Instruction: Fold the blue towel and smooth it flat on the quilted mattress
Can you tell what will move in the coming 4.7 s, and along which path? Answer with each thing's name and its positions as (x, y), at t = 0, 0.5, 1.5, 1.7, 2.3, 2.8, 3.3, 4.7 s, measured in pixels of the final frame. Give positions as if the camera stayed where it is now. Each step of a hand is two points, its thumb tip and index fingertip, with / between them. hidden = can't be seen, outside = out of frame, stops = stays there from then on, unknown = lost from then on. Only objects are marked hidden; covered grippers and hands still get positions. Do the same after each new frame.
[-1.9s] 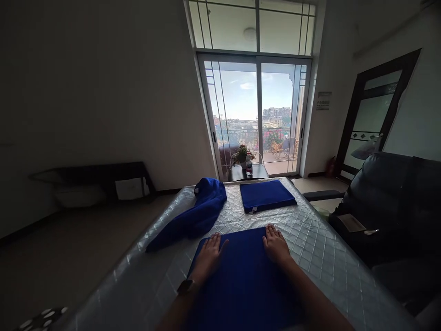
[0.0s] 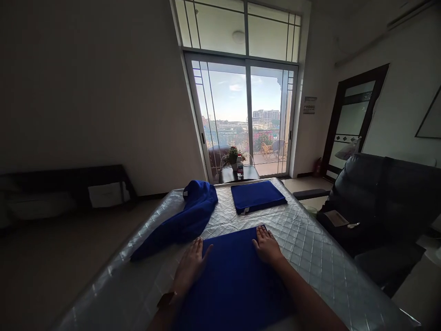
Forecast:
left hand: (210, 248)/(201, 240) (210, 248)/(202, 241) (243, 245)/(238, 233) (213, 248)/(206, 240) (207, 249)/(197, 242) stops

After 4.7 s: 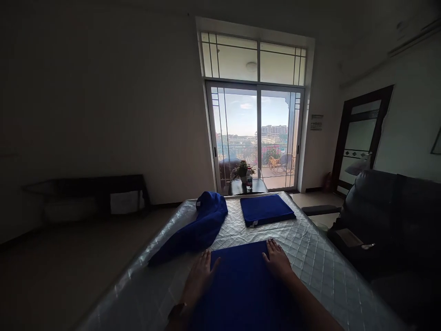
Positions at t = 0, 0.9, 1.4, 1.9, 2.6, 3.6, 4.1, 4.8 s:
left hand: (219, 259)/(210, 252) (218, 260)/(212, 252) (218, 261)/(208, 252) (218, 261)/(210, 252) (219, 260)/(209, 252) (227, 258)/(224, 248) (220, 258)/(214, 249) (228, 255)/(221, 245)

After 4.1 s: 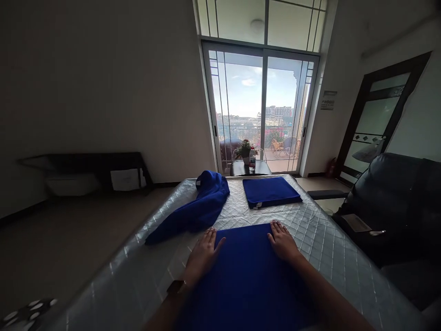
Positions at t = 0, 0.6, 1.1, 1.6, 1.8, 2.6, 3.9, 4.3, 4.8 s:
left hand: (223, 240)/(216, 230) (232, 238)/(224, 227) (279, 245)/(272, 232) (224, 255)/(220, 239) (226, 255)/(219, 239) (254, 260)/(250, 243) (225, 264)/(217, 247) (225, 264)/(216, 246) (291, 279)/(288, 253)

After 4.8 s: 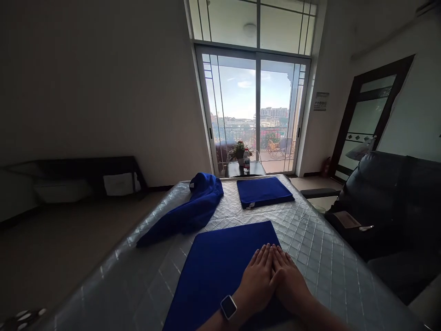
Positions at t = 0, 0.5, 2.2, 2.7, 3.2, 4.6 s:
left hand: (278, 273)/(276, 249) (216, 284)/(209, 262) unknown
right hand: (269, 269)/(267, 250) (268, 267)/(270, 249) (276, 300)/(273, 274) (267, 286)/(266, 264) (263, 259)/(267, 242) (260, 247)/(264, 234)

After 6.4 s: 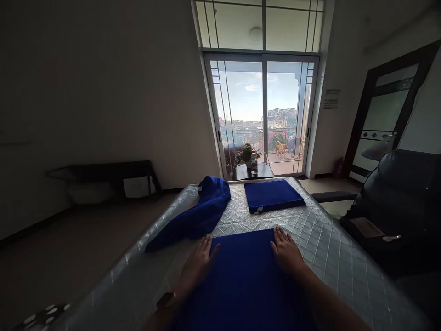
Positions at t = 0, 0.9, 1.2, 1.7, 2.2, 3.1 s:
left hand: (219, 247)/(213, 237) (219, 248)/(211, 237) (219, 248)/(210, 238) (279, 245)/(274, 232) unknown

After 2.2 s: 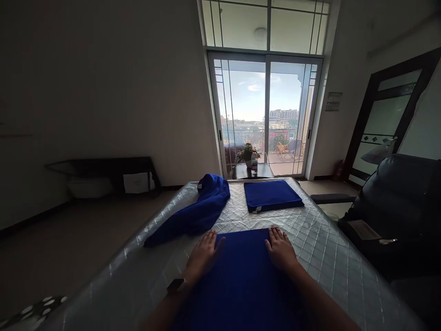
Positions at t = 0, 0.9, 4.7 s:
blue towel: (241, 279) (238, 279) (252, 299)
right hand: (266, 241)/(270, 228) (269, 238)/(272, 226) (362, 265)/(348, 246)

